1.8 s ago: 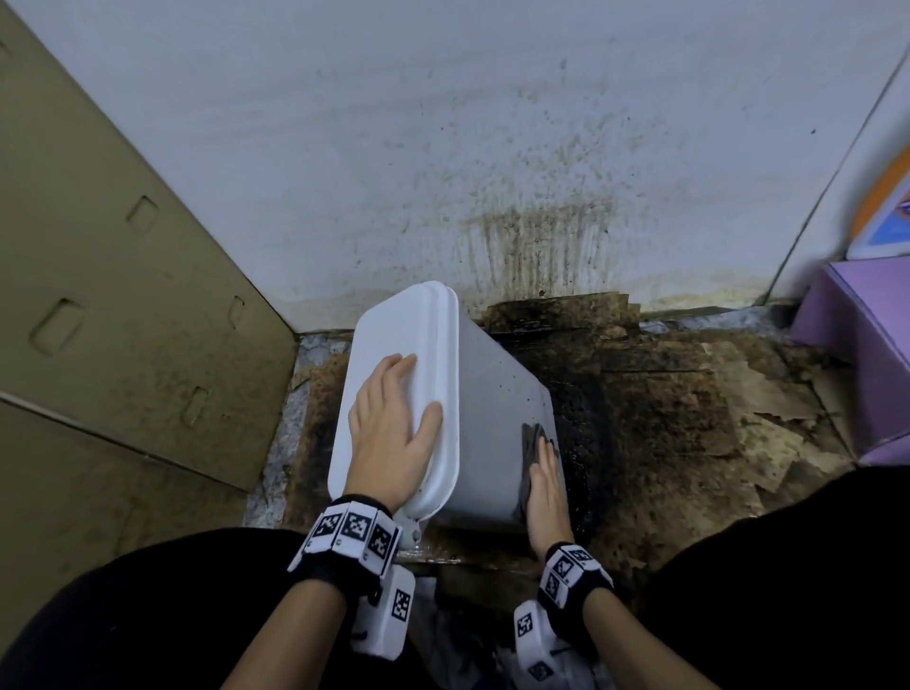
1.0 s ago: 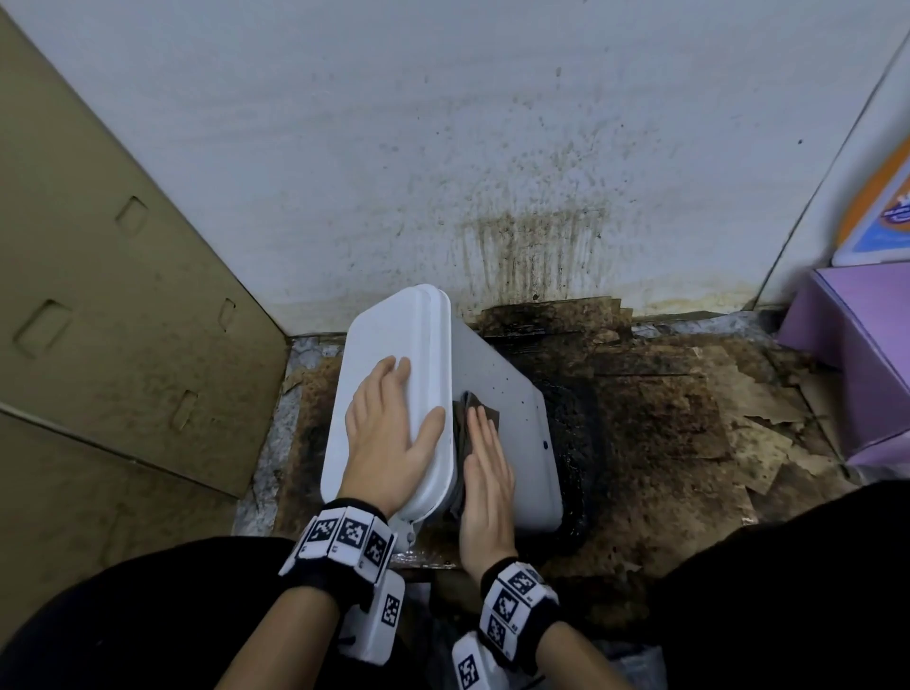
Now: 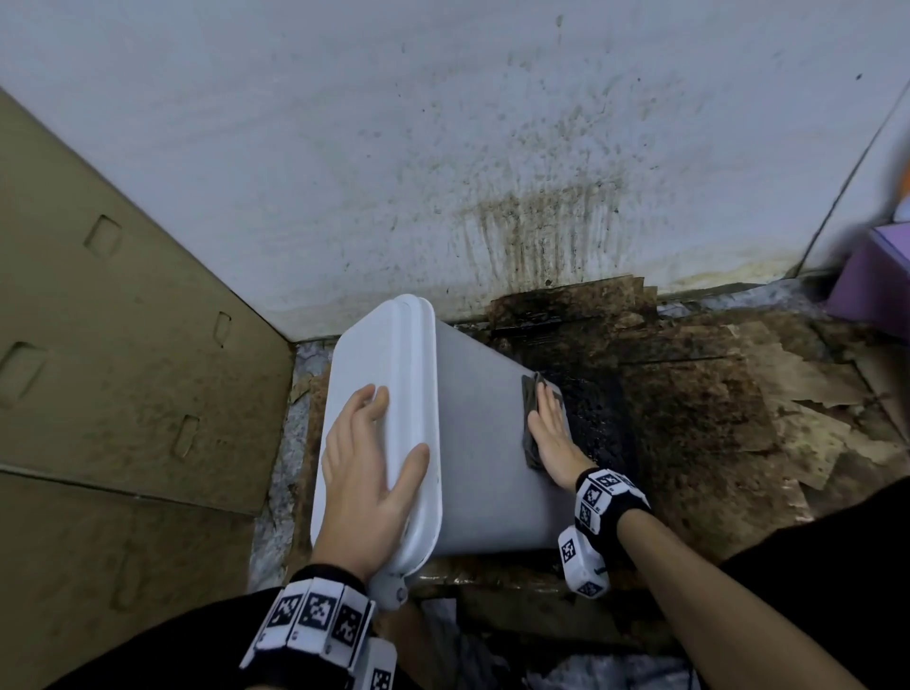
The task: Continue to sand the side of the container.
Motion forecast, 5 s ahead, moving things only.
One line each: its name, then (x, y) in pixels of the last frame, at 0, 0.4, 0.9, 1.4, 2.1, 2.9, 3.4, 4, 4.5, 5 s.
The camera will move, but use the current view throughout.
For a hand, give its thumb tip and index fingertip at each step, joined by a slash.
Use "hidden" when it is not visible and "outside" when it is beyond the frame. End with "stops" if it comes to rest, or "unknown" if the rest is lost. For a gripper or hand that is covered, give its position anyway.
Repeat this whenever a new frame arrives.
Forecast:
grey pedal bin with white lid: (441, 434) (438, 440) (443, 443) (450, 446) (459, 448) (445, 442) (444, 435) (450, 442) (455, 450) (444, 457)
dark folded sandpaper: (536, 405) (531, 411) (475, 415) (549, 462) (495, 458) (473, 359) (539, 396) (509, 418) (514, 455) (554, 472)
left hand: (419, 446)/(388, 393) (409, 446)/(377, 396) (412, 447)/(381, 397) (418, 449)/(385, 395) (437, 445)/(404, 389) (440, 447)/(403, 384) (444, 446)/(411, 385) (442, 449)/(407, 385) (445, 454)/(407, 388) (427, 444)/(398, 388)
right hand: (531, 412)/(539, 386) (526, 421)/(534, 397) (474, 451)/(476, 402) (545, 480)/(542, 454) (497, 493)/(498, 437) (467, 369)/(478, 327) (541, 401)/(542, 389) (498, 430)/(513, 392) (514, 483)/(521, 435) (553, 490)/(556, 467)

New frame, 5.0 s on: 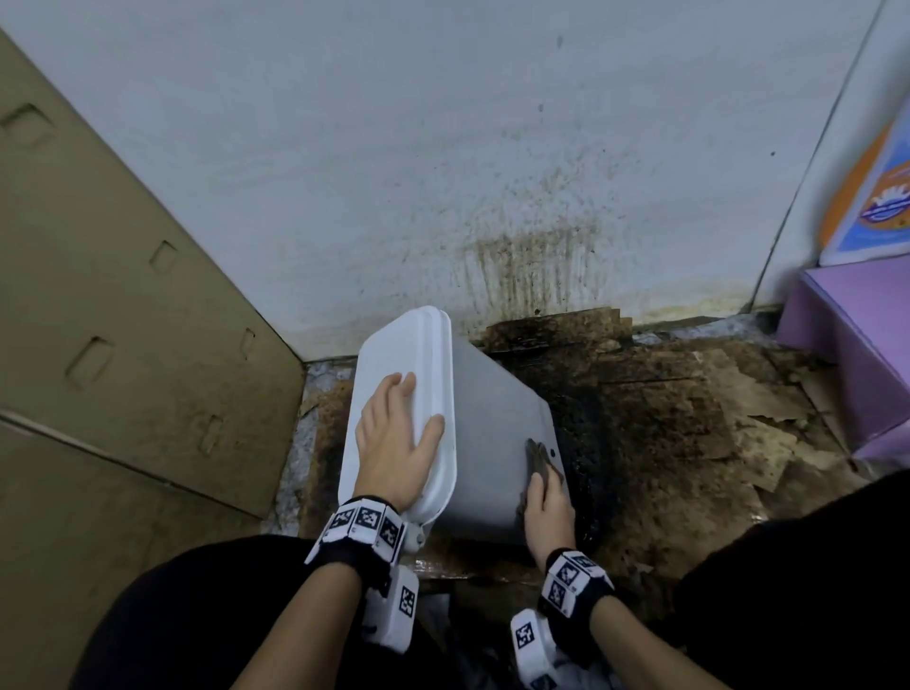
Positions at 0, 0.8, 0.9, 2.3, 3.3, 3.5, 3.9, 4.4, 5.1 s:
grey pedal bin with white lid: (446, 430) (450, 429) (450, 432) (462, 427) (461, 427) (461, 430) (464, 428) (459, 429) (518, 426)
dark folded sandpaper: (537, 462) (461, 439) (458, 432) (519, 453) (551, 466) (553, 468) (539, 457) (528, 412) (585, 390)
left hand: (434, 415)/(410, 376) (420, 404)/(422, 372) (420, 404)/(421, 371) (423, 407)/(424, 374) (439, 404)/(438, 370) (436, 406)/(435, 372) (445, 402)/(442, 369) (464, 399)/(460, 365) (485, 375)/(477, 347)
right hand: (536, 476)/(540, 459) (449, 478)/(468, 432) (451, 469)/(467, 424) (516, 474)/(523, 448) (550, 487)/(556, 473) (551, 489)/(551, 478) (544, 473)/(529, 483) (546, 408)/(519, 401) (587, 403)/(586, 376)

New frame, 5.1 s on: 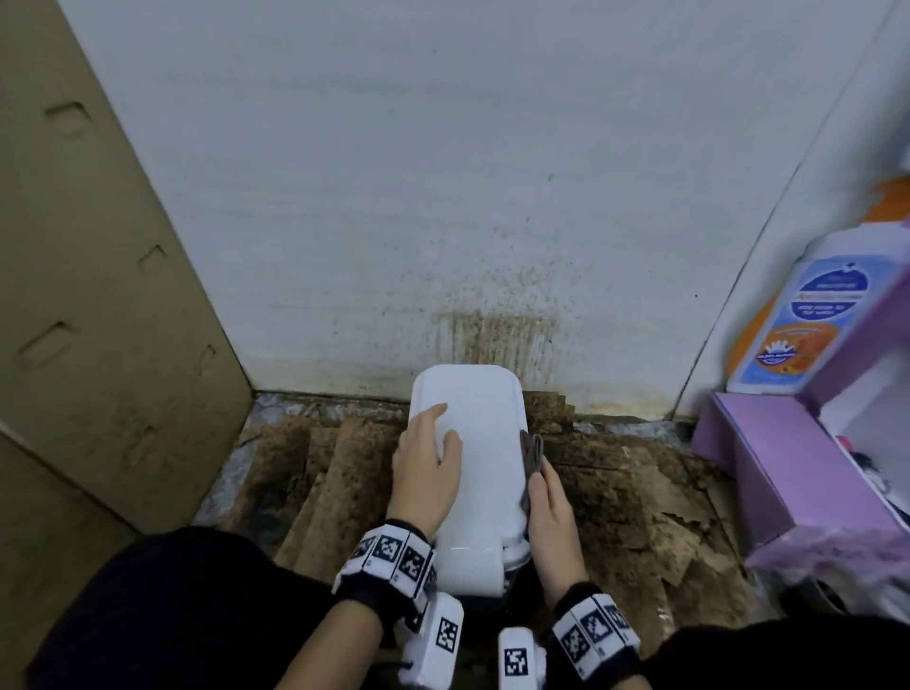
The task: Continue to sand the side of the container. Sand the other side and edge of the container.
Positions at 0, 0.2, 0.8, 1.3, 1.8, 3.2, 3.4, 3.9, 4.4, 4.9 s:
grey pedal bin with white lid: (469, 481) (462, 483) (480, 477) (478, 478) (472, 479) (492, 485) stops
dark folded sandpaper: (532, 458) (526, 459) (543, 477) (532, 488) (551, 421) (607, 453) (604, 448) (595, 416) (615, 471) (622, 449)
left hand: (449, 429)/(445, 402) (416, 458)/(393, 475) (437, 450)/(423, 481) (421, 449)/(412, 473) (431, 488)/(397, 512) (427, 465)/(413, 445) (415, 465)/(356, 472) (409, 475)/(374, 498) (402, 424)/(363, 416) (387, 431)/(362, 409)
right hand: (532, 469)/(534, 445) (524, 473)/(530, 450) (539, 492)/(551, 471) (522, 498)/(546, 479) (545, 421)/(567, 410) (609, 457)/(623, 444) (610, 445)/(614, 429) (606, 422)/(591, 410) (623, 490)/(622, 462) (631, 458)/(638, 436)

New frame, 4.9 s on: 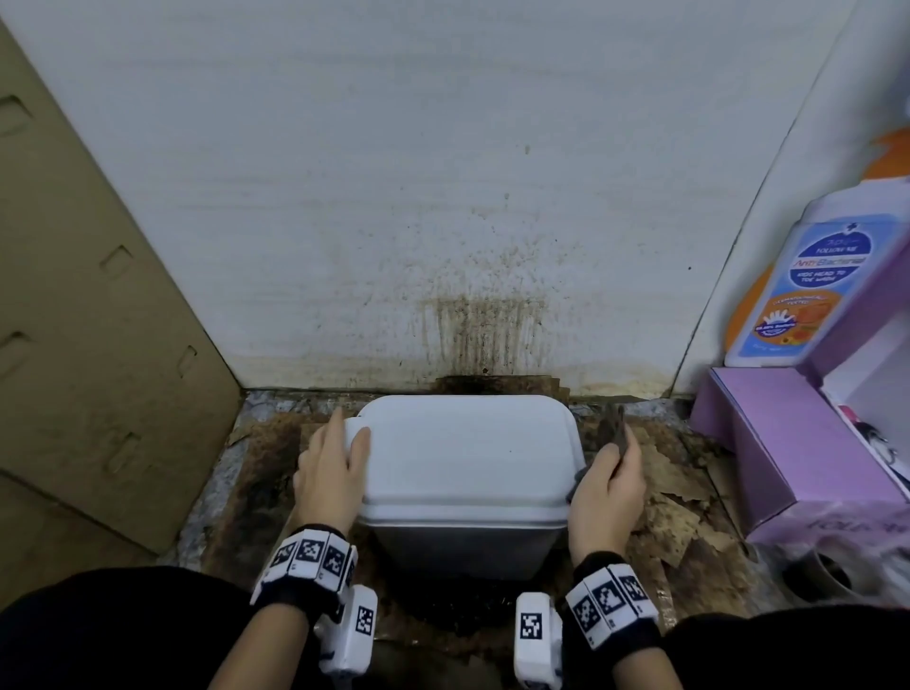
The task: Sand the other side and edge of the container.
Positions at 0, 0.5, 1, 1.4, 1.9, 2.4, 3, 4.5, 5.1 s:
grey pedal bin with white lid: (466, 481) (470, 477) (462, 481) (464, 484) (403, 475) (369, 464) stops
dark folded sandpaper: (609, 437) (440, 421) (495, 412) (577, 443) (521, 429) (494, 433) (401, 412) (446, 433) (445, 438)
left hand: (361, 429)/(337, 407) (360, 438)/(340, 409) (358, 441)/(341, 413) (357, 442)/(338, 413) (475, 410)/(461, 371) (405, 413)/(403, 369) (362, 413)/(368, 370) stops
right hand: (617, 446)/(625, 422) (407, 446)/(425, 406) (482, 439)/(496, 406) (567, 429)/(584, 415) (512, 425)/(504, 407) (498, 418)/(501, 401) (403, 442)/(409, 404) (447, 441)/(460, 424) (450, 462)/(460, 431)

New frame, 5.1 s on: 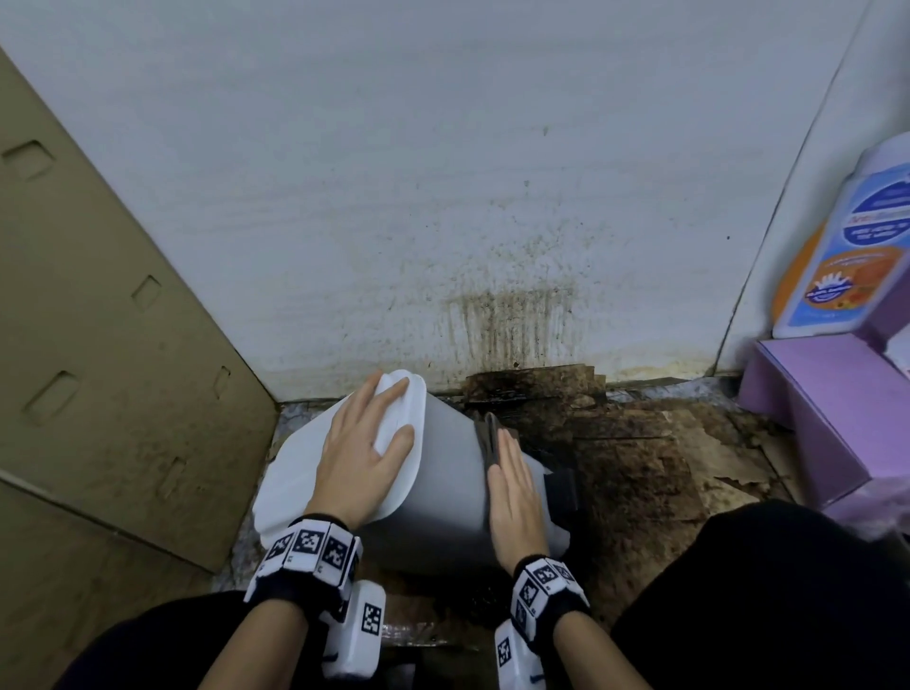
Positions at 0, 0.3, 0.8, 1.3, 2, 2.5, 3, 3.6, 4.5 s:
dark folded sandpaper: (488, 441) (495, 448) (435, 427) (482, 465) (422, 418) (490, 464) (445, 429) (483, 443) (491, 419)
left hand: (405, 428)/(407, 381) (397, 428)/(400, 381) (403, 428)/(405, 381) (391, 428)/(395, 383) (390, 433)/(392, 387) (388, 433)/(392, 387) (396, 429)/(398, 382) (406, 427)/(409, 380) (448, 416)/(436, 367)
right hand: (496, 466)/(502, 432) (495, 470)/(506, 437) (437, 453)/(439, 407) (495, 481)/(498, 443) (429, 415)/(430, 386) (499, 434)/(488, 440) (442, 447)/(458, 407) (482, 453)/(497, 425) (500, 393)/(489, 378)

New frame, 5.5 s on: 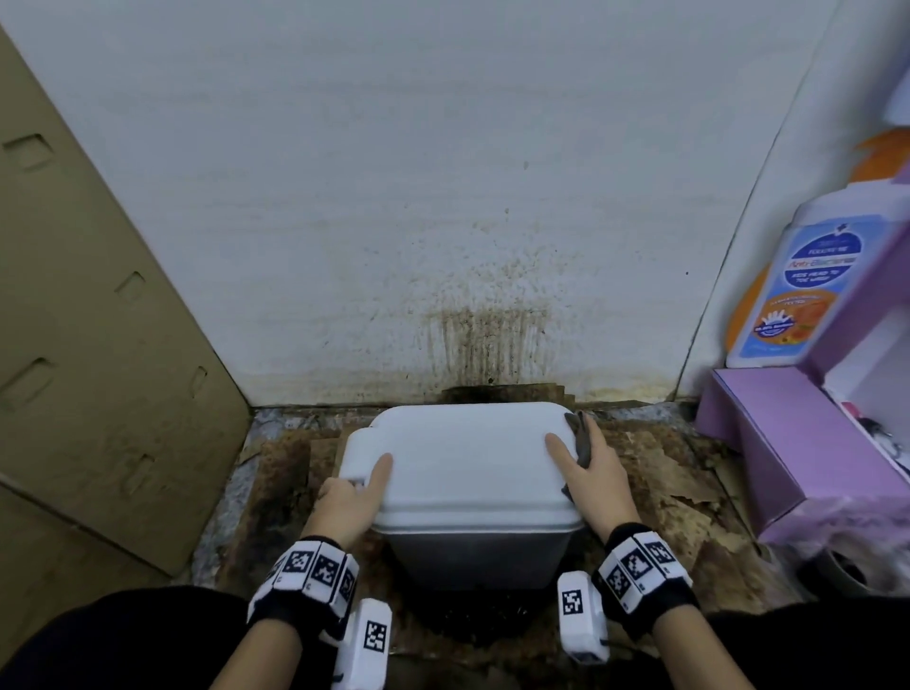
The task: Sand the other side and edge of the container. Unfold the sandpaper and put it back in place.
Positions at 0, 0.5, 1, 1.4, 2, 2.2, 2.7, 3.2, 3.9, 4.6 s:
grey pedal bin with white lid: (469, 488) (468, 477) (462, 480) (463, 478) (474, 467) (475, 468) (462, 471) (457, 474) stops
dark folded sandpaper: (579, 441) (581, 476) (561, 490) (565, 440) (570, 473) (551, 508) (533, 491) (532, 461) (526, 460) (442, 479)
left hand: (391, 447)/(339, 489) (385, 411)/(355, 425) (386, 418)/(360, 432) (436, 465)/(430, 474) (456, 459)/(425, 453) (446, 456)/(429, 440) (422, 450)/(409, 457) (432, 464)/(409, 469) (420, 465)/(405, 463) (370, 437)/(403, 437)
right hand: (552, 433)/(586, 409) (557, 460)/(602, 449) (552, 480)/(587, 468) (549, 423)/(558, 409) (544, 453)/(566, 440) (522, 483)/(562, 474) (525, 473)/(537, 456) (530, 459)/(528, 437) (523, 459)/(524, 433) (428, 500)/(409, 474)

